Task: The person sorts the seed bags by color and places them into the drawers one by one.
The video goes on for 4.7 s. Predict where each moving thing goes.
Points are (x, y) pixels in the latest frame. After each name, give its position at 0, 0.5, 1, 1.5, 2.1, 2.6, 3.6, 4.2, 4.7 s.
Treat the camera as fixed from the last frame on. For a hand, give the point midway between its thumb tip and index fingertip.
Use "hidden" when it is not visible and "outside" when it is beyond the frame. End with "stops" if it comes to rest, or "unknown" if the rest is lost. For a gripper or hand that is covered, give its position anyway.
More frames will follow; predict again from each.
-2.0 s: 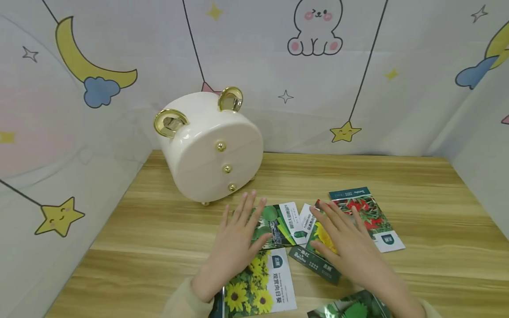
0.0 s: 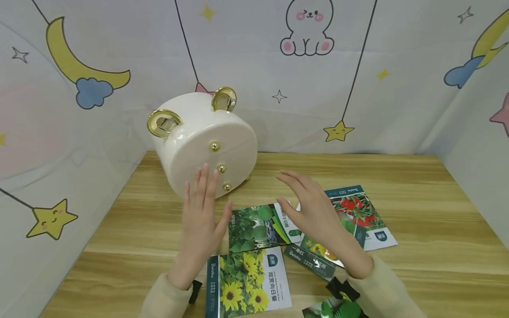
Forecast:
left hand: (220, 187) (205, 180) (189, 176) (183, 171) (177, 169) (175, 167) stops
right hand: (272, 188) (265, 180) (260, 176) (246, 166) (235, 160) (225, 152) (213, 147) stops

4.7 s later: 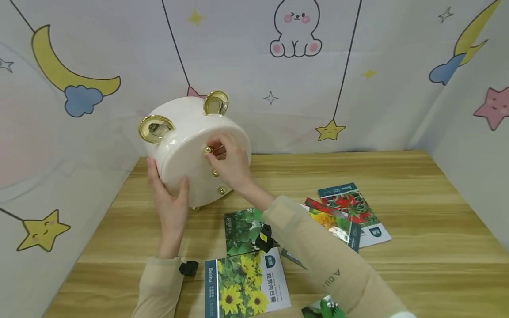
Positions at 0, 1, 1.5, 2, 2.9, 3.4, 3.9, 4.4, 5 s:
white drawer with gold knob: (206, 151) (208, 154) (210, 156) (213, 160) (215, 164) (216, 166) (217, 168) stops
right hand: (203, 150) (208, 156) (213, 161) (217, 165) (221, 174) (226, 178) (227, 181) (228, 185) (230, 186)

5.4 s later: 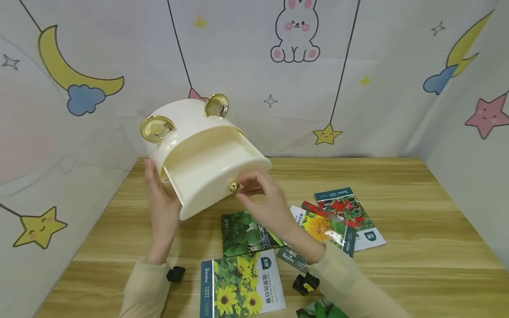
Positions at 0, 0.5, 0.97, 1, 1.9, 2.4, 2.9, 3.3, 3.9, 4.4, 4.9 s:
left hand: (167, 174) (155, 183) (162, 197) (164, 198) (231, 248) (241, 271) (242, 293) (239, 295) (239, 296) (238, 294) (236, 290)
right hand: (234, 189) (242, 204) (243, 221) (243, 222) (253, 254) (252, 268) (253, 282) (253, 286) (254, 288) (255, 290) (260, 282)

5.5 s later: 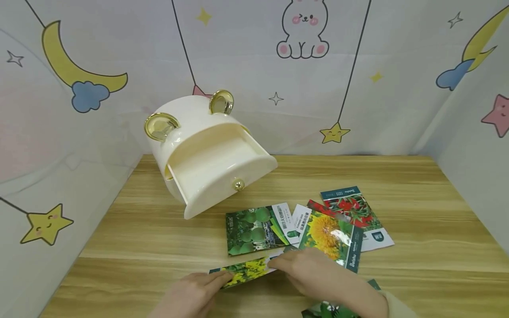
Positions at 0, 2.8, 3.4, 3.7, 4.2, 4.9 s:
yellow daisy-like flower seed bag: (250, 270) (236, 192) (220, 170) (216, 163) (217, 160) (216, 158)
left hand: (222, 281) (189, 228) (186, 189) (182, 180) (182, 173) (187, 173)
right hand: (270, 267) (292, 174) (270, 153) (262, 149) (254, 148) (251, 145)

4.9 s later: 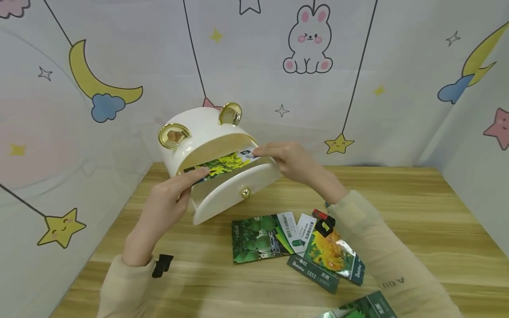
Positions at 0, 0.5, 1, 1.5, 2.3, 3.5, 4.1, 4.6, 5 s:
left hand: (197, 179) (198, 179) (199, 181) (199, 182) (196, 183) (232, 204) (250, 218) (270, 226) (284, 234)
right hand: (258, 154) (256, 155) (254, 154) (257, 154) (266, 160) (283, 180) (298, 205) (314, 219) (320, 232)

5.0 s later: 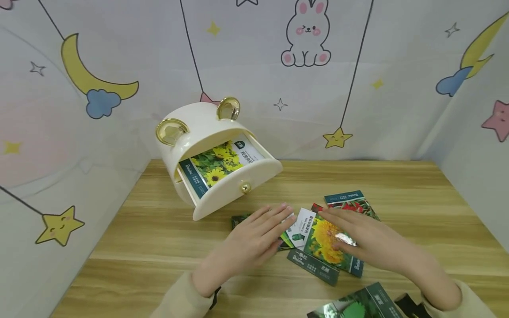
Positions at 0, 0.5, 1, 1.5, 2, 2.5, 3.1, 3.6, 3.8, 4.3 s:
orange pompom flower seed bag: (328, 240) (328, 240) (328, 240) (329, 240) (329, 240) (329, 239) (331, 237) (335, 235) (339, 235) (348, 236)
green vegetable seed bag: (266, 231) (266, 231) (266, 231) (266, 231) (266, 231) (266, 231) (266, 231) (266, 231) (265, 224) (267, 220)
left hand: (284, 229) (291, 237) (302, 246) (311, 247) (316, 245) (316, 246) (313, 244) (316, 245) (318, 241) (318, 239)
right hand: (319, 227) (325, 242) (328, 250) (329, 253) (332, 253) (332, 253) (338, 255) (350, 251) (359, 249) (374, 244)

